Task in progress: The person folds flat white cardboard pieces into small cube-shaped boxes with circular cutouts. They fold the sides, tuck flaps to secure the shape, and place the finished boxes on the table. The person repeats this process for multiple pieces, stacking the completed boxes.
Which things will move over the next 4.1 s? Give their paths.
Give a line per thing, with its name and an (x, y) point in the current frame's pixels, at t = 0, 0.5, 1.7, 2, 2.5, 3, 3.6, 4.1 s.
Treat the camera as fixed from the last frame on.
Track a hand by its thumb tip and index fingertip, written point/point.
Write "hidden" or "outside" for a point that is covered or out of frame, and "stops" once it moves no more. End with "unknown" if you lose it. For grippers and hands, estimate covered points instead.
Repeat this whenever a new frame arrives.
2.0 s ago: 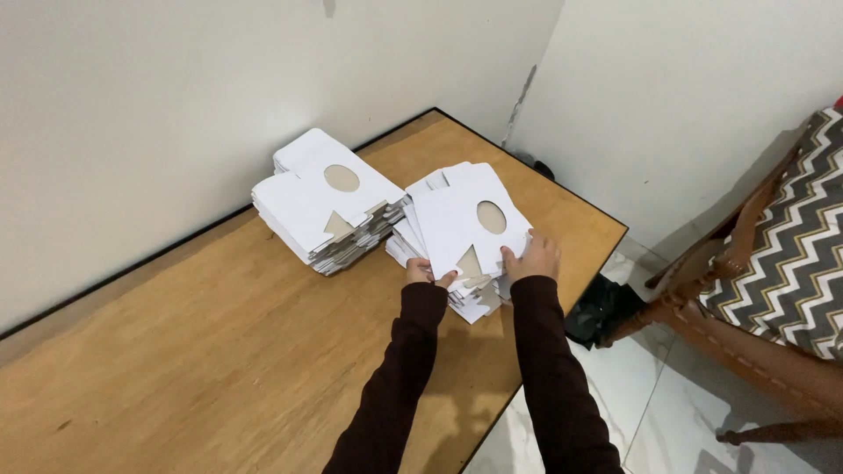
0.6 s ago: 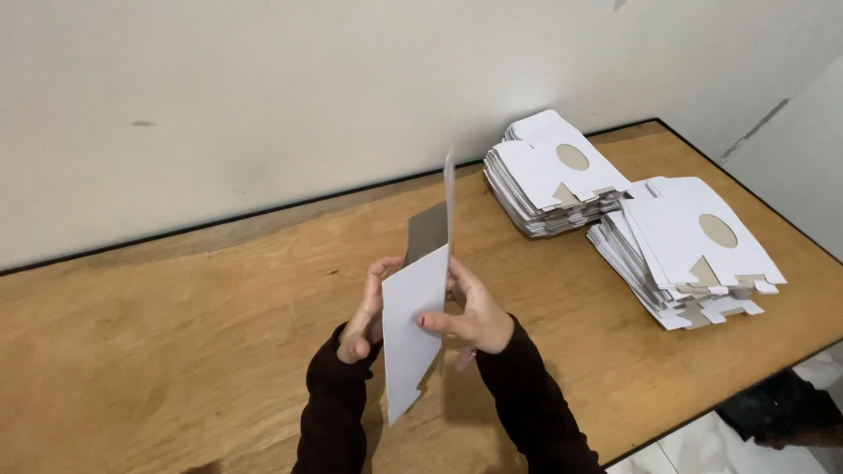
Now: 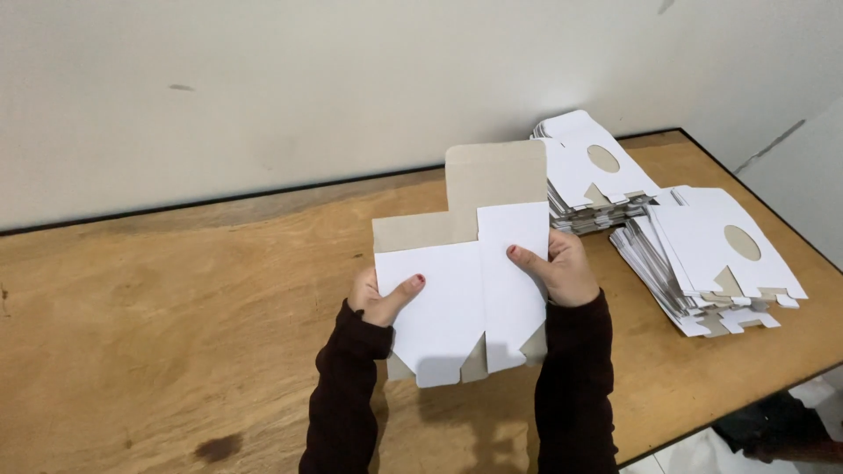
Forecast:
white cardboard box with oval cutout: (461, 279) (460, 268) (459, 252) (440, 277) (448, 280) (457, 267) (468, 335) (474, 374)
left hand: (430, 275)/(420, 267) (435, 315)/(381, 214) (457, 297)/(429, 228) (424, 284)/(423, 277) (434, 307)/(424, 296) (450, 355)/(433, 282) (414, 322)/(419, 240) (452, 344)/(450, 323)
right hand: (503, 245)/(511, 246) (545, 241)/(548, 189) (438, 272)/(435, 271) (441, 286)/(437, 285) (474, 307)/(482, 306) (556, 268)/(553, 251) (511, 339)/(503, 294) (469, 317)/(483, 329)

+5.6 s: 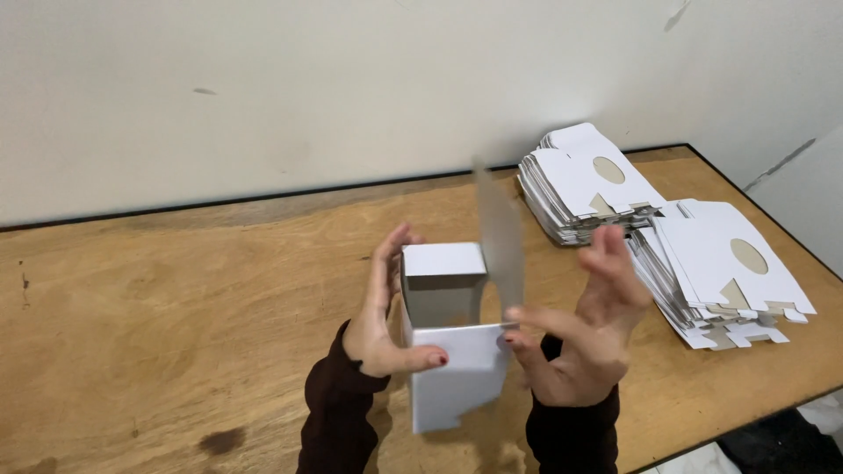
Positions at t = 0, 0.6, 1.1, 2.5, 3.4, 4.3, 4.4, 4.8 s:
white cardboard box with oval cutout: (460, 323) (487, 359) (479, 401) (463, 281) (465, 297) (462, 291) (462, 291) (465, 359)
left hand: (443, 355)/(405, 228) (416, 312)/(395, 237) (445, 312)/(448, 310) (499, 352)/(407, 246) (493, 379)/(409, 243) (499, 376)/(445, 262) (497, 379)/(443, 264) (368, 300)/(451, 260)
right hand: (512, 329)/(521, 311) (523, 281)/(520, 263) (471, 332)/(465, 301) (580, 315)/(563, 269) (508, 371)/(469, 315) (485, 375)/(454, 332) (484, 377)/(455, 325) (522, 304)/(514, 271)

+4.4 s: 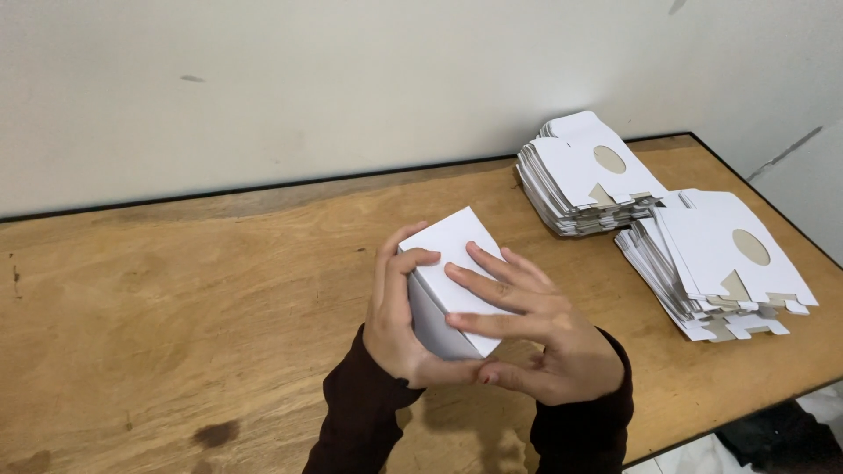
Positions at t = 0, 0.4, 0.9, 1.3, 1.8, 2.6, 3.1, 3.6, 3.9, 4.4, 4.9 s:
white cardboard box with oval cutout: (454, 287) (457, 356) (455, 371) (442, 370) (444, 379) (449, 360) (447, 364) (433, 359) (500, 280) (468, 251) (451, 270)
left hand: (490, 378)/(435, 259) (358, 296)/(444, 254) (379, 317)/(453, 280) (364, 313)/(443, 276) (379, 313)/(463, 293) (405, 287)/(459, 283) (401, 276)/(428, 265) (392, 272)/(403, 254) (405, 250)/(405, 224) (435, 281)/(401, 221) (413, 296)/(398, 226)
right hand: (477, 376)/(447, 322) (517, 300)/(509, 266) (509, 311)/(480, 295) (487, 320)/(467, 288) (476, 355)/(455, 325) (458, 330)/(447, 308) (479, 305)/(458, 283) (504, 279)/(467, 268) (542, 219)/(520, 220) (534, 211)/(521, 236) (495, 262)/(484, 243)

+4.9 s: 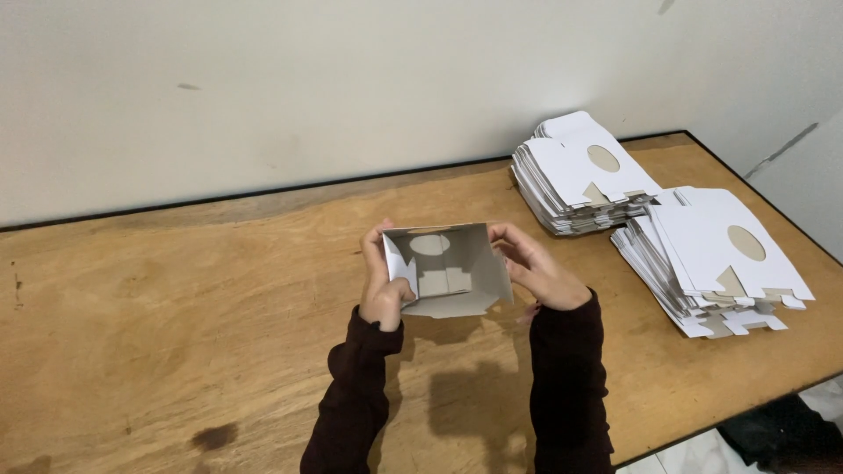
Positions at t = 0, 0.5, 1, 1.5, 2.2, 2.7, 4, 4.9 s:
white cardboard box with oval cutout: (444, 269) (444, 265) (437, 270) (428, 273) (428, 291) (423, 278) (432, 287) (436, 294)
left hand: (407, 294)/(391, 226) (419, 298)/(405, 235) (393, 247)/(389, 276) (388, 252)/(384, 274) (397, 279)/(383, 310) (389, 296)/(384, 307) (426, 288)/(370, 244) (424, 278)/(425, 277)
right hand: (486, 259)/(476, 241) (464, 256)/(488, 262) (459, 248)/(480, 266) (461, 247)/(469, 270) (455, 274)/(478, 300) (457, 286)/(472, 300) (442, 304)/(443, 234) (458, 287)/(456, 264)

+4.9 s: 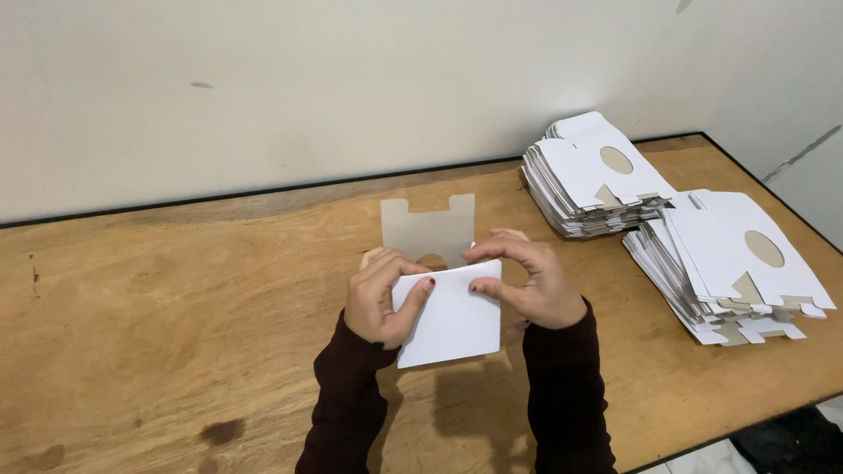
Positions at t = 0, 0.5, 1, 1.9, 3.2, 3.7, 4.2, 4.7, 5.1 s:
white cardboard box with oval cutout: (445, 296) (443, 298) (451, 290) (475, 355) (448, 319) (452, 324) (444, 266) (445, 263) (420, 237)
left hand: (434, 280)/(434, 279) (449, 292)/(441, 294) (432, 284)/(431, 295) (419, 287)/(448, 294) (420, 293)/(432, 281) (416, 301)/(432, 282) (412, 270)/(415, 233) (432, 298)/(447, 253) (405, 273)/(413, 236)
right hand: (468, 290)/(465, 267) (449, 295)/(453, 292) (480, 278)/(485, 283) (504, 349)/(502, 344) (463, 284)/(455, 278) (472, 279)/(451, 274) (461, 276)/(466, 239) (458, 295)/(465, 246) (456, 317)/(468, 274)

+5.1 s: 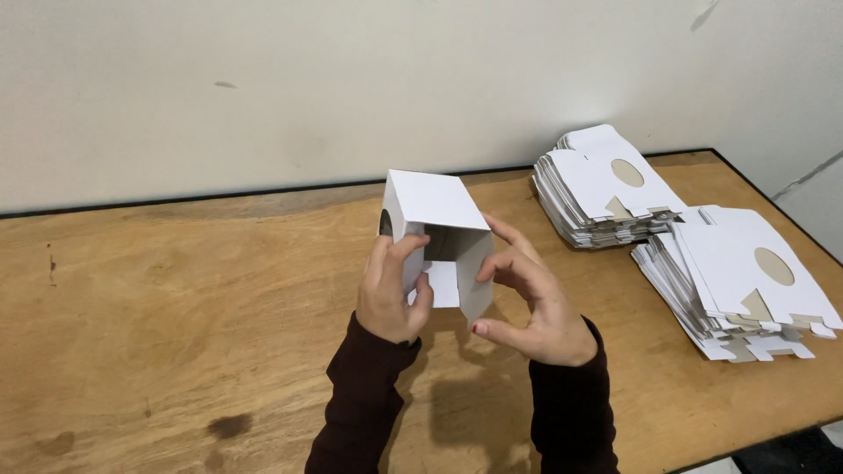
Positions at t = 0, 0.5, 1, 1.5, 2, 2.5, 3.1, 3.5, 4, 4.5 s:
white cardboard box with oval cutout: (435, 241) (434, 250) (426, 250) (476, 248) (469, 258) (446, 247) (364, 235) (246, 210) (228, 195) (223, 184)
left hand: (417, 276)/(427, 239) (435, 288)/(463, 245) (414, 274)/(381, 221) (436, 291)/(417, 243) (439, 296)/(386, 221) (450, 314)/(425, 228) (341, 260)/(322, 232) (235, 246)/(215, 222) (216, 227)/(205, 209) (308, 213)/(289, 180)
right hand: (468, 320)/(481, 278) (488, 289)/(457, 243) (466, 299)/(500, 206) (486, 269)/(515, 194) (482, 300)/(512, 197) (494, 313)/(519, 200) (390, 262)/(407, 216) (272, 236)/(284, 198) (250, 219)/(262, 186) (349, 217)/(369, 186)

